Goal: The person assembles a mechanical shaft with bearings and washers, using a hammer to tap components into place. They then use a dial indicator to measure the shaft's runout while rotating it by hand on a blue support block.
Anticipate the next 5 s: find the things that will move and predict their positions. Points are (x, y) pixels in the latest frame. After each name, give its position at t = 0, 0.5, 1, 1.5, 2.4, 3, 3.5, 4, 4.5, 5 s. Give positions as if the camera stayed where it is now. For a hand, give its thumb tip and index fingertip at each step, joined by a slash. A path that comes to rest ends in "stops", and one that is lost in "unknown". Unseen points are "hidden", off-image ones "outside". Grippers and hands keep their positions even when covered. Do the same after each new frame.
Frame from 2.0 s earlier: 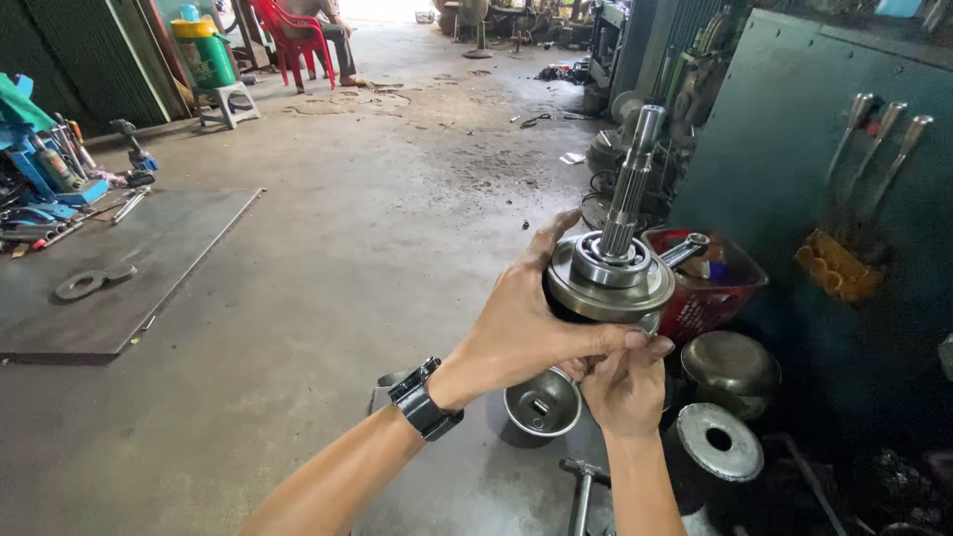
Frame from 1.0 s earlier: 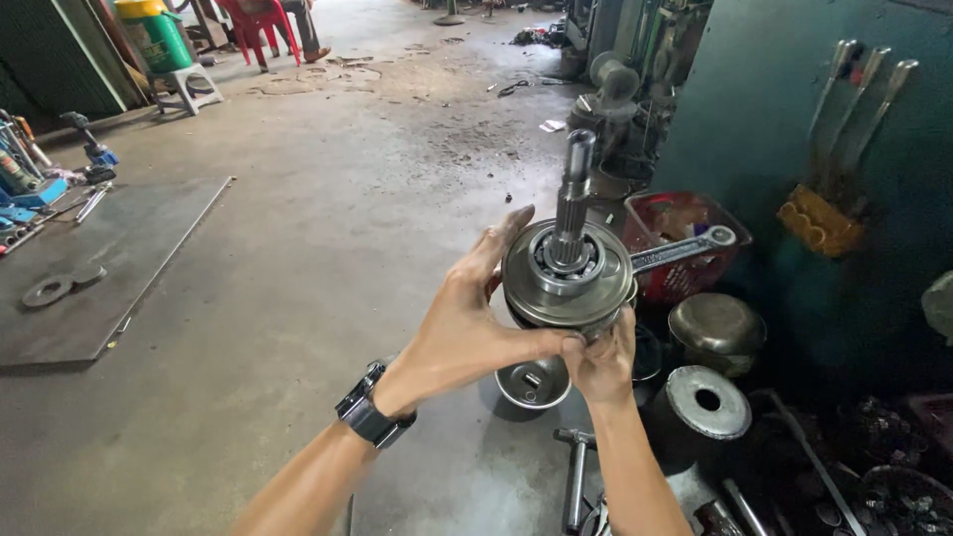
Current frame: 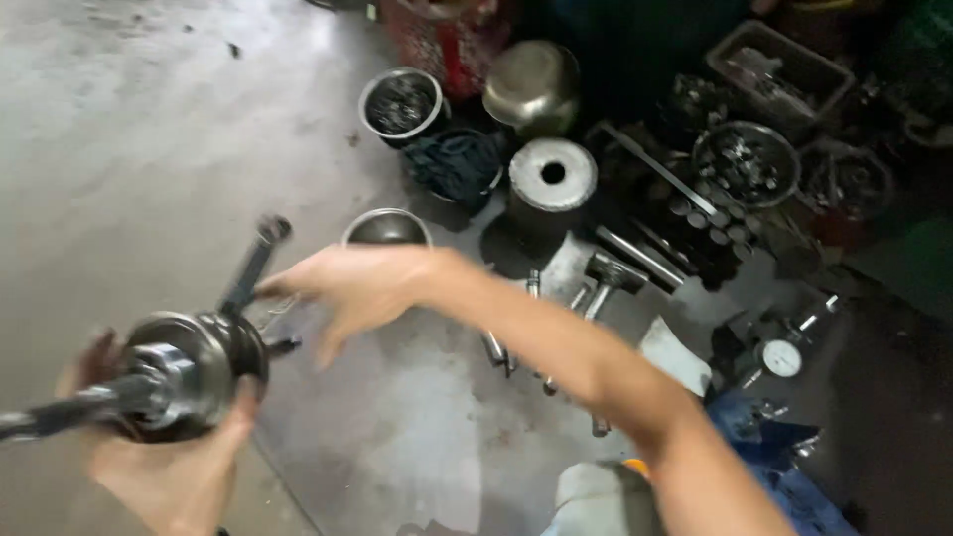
steel crankshaft with bearings and connecting rod: (182, 375) (402, 379) (398, 374) (397, 388) (393, 389) (389, 386) (397, 395) (400, 396) (405, 401) (403, 389)
long steel driver tube: (640, 256) (637, 246) (575, 194) (388, 297) (366, 379) (419, 392) (427, 372) (426, 362) (437, 384) (413, 402)
small steel hammer: (488, 337) (488, 337) (488, 337) (488, 337) (488, 337) (472, 297) (578, 271) (728, 257) (624, 337) (604, 291)
left hand: (254, 384)/(104, 344) (427, 393)/(382, 356) (424, 391)/(377, 354) (421, 408)/(375, 367) (428, 419)/(377, 359) (423, 408)/(382, 360) (425, 411)/(393, 367) (428, 417)/(394, 370) (432, 423)/(397, 373) (434, 413)/(393, 363)
right hand: (319, 365)/(258, 304) (623, 243)/(623, 242) (573, 204)/(583, 195) (351, 334)/(359, 280) (363, 416)/(348, 364) (458, 310)/(478, 287) (561, 328)/(547, 272) (603, 382)/(594, 343) (647, 385)/(647, 363) (558, 312)/(565, 298)

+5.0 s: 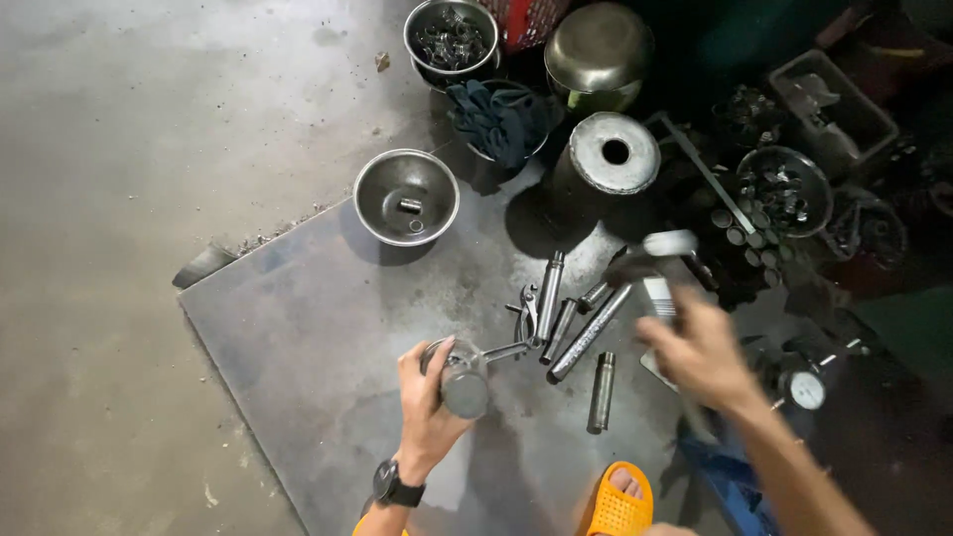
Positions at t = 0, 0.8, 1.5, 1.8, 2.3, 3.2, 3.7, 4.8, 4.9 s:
steel crankshaft with bearings and connecting rod: (451, 369) (513, 337) (550, 323) (498, 305) (436, 295) hidden hidden hidden outside
long steel driver tube: (463, 387) (494, 336) (804, 220) (680, 256) (649, 250) (669, 254) stops
small steel hammer: (663, 305) (500, 281) stops
left hand: (477, 400)/(449, 341) (496, 388)/(474, 328) (514, 379)/(478, 310) (478, 370)/(423, 310) (466, 359)/(393, 294) unknown
right hand: (642, 327)/(646, 311) (535, 324)/(530, 291) (737, 235)/(754, 226) (668, 263)/(676, 244) (655, 260)/(667, 253) (709, 342)/(474, 74) outside/(629, 149) outside/(434, 493) outside/(429, 492)

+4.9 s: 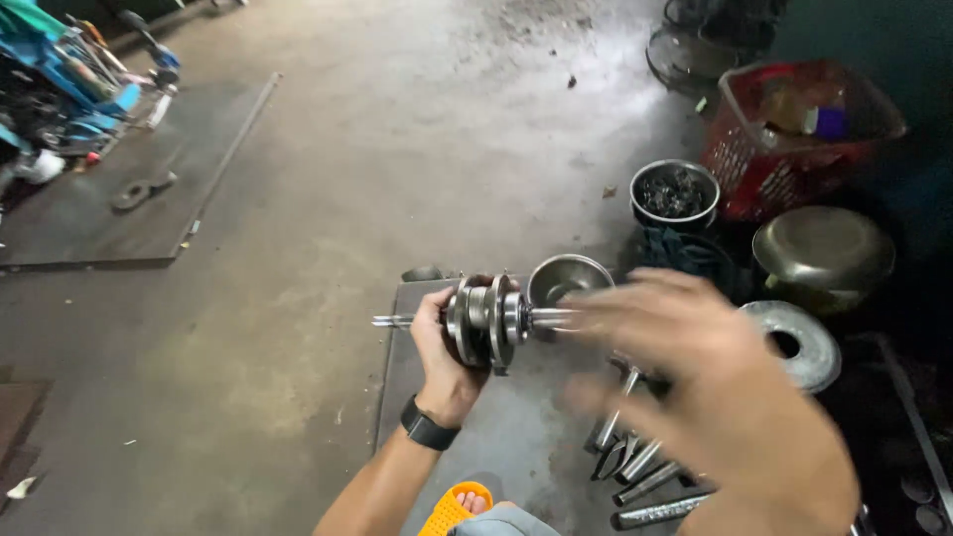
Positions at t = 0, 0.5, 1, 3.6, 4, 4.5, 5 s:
steel crankshaft with bearings and connecting rod: (485, 320) (523, 383) (543, 379) (809, 315) stops
left hand: (446, 285)/(490, 274) (488, 317)/(523, 309) (514, 326)/(546, 314) unknown
right hand: (567, 435)/(566, 375) (496, 351)/(525, 270) (547, 439)/(569, 392) unknown

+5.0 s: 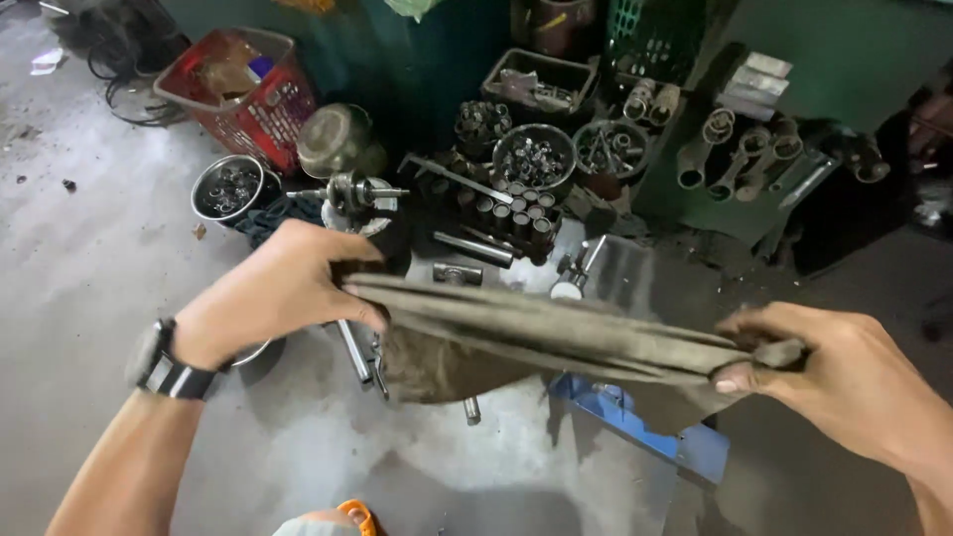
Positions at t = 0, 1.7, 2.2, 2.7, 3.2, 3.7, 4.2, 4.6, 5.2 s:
dirty khaki cloth: (551, 342) (505, 493) (510, 480) (519, 490) (541, 474) (539, 470) (537, 464) (541, 488) (545, 472)
blue roller support stand: (640, 421) (640, 421) (640, 421) (640, 421) (640, 421) (640, 421) (640, 421) (640, 421) (651, 393)
left hand: (373, 310)/(378, 268) (398, 469)/(399, 465) (427, 462)/(442, 441) (429, 495)/(430, 485) (461, 426)/(464, 407) (556, 372)/(561, 357) (542, 487)/(551, 465) (536, 490)/(544, 475) (581, 354)/(588, 306)

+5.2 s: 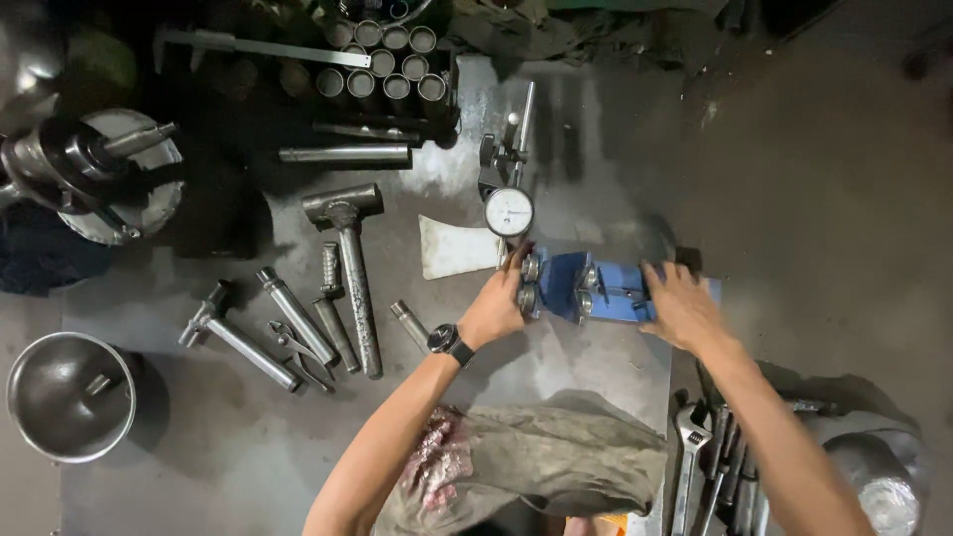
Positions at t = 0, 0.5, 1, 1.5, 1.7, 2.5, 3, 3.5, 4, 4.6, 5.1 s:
steel crankshaft with bearings and connecting rod: (63, 167) (63, 167) (63, 167) (91, 143) (72, 175) (556, 285) (549, 284) (546, 298) (549, 288) stops
small thin metal rod tool: (643, 303) (643, 303) (643, 303) (616, 364) (604, 295) (655, 310) (627, 294) (641, 288) (659, 296) stops
left hand: (535, 312)/(528, 241) (531, 330)/(523, 259) (182, 311)/(155, 303) outside outside (590, 329)/(601, 301) (576, 306)/(587, 281) (547, 410)/(573, 383) (505, 301)/(499, 272) (504, 291)/(515, 270) (509, 292)/(517, 265)
right hand: (643, 329)/(651, 259) (647, 346)/(644, 277) (686, 385)/(688, 342) (608, 374)/(597, 357) (604, 284)/(604, 269) (643, 308)/(635, 299) (616, 295)/(611, 287) (634, 271)/(625, 272) (603, 293)/(595, 268) (636, 296)/(664, 292) (565, 318)/(575, 271)

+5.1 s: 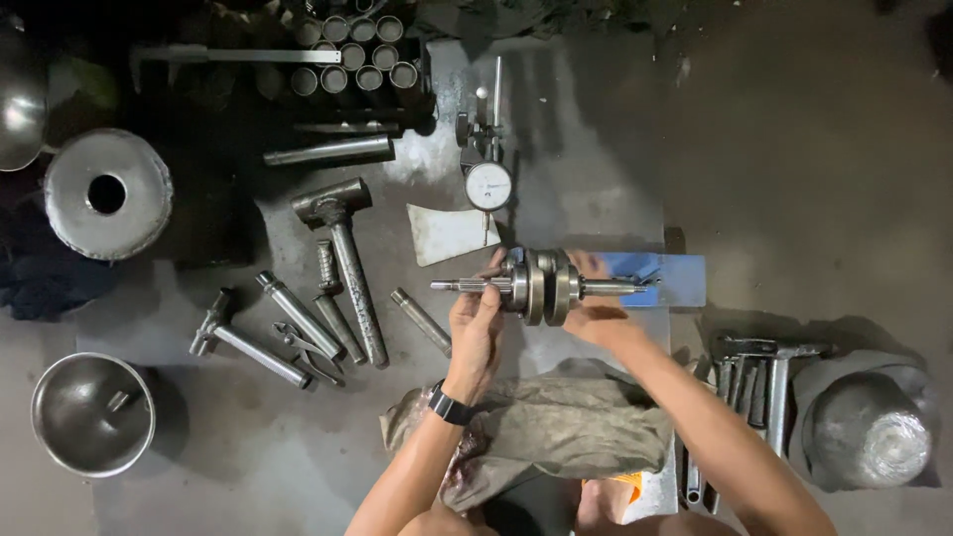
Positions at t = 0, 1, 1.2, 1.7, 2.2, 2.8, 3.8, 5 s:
steel crankshaft with bearings and connecting rod: (541, 286) (533, 288) (533, 288) (537, 289) (538, 290) (537, 291) (544, 303) (542, 306)
left hand: (492, 288)/(499, 261) (481, 286)/(491, 261) (480, 286)/(490, 261) (483, 290)/(493, 265) (487, 288)/(494, 261) (487, 295)/(494, 272) (521, 325)/(497, 276) (500, 315)/(490, 280)
right hand: (554, 309)/(560, 262) (547, 304)/(543, 264) (549, 303)/(546, 257) (547, 303)/(544, 263) (552, 305)/(545, 265) (555, 307)/(546, 263) (627, 300)/(621, 314) (615, 302)/(609, 314)

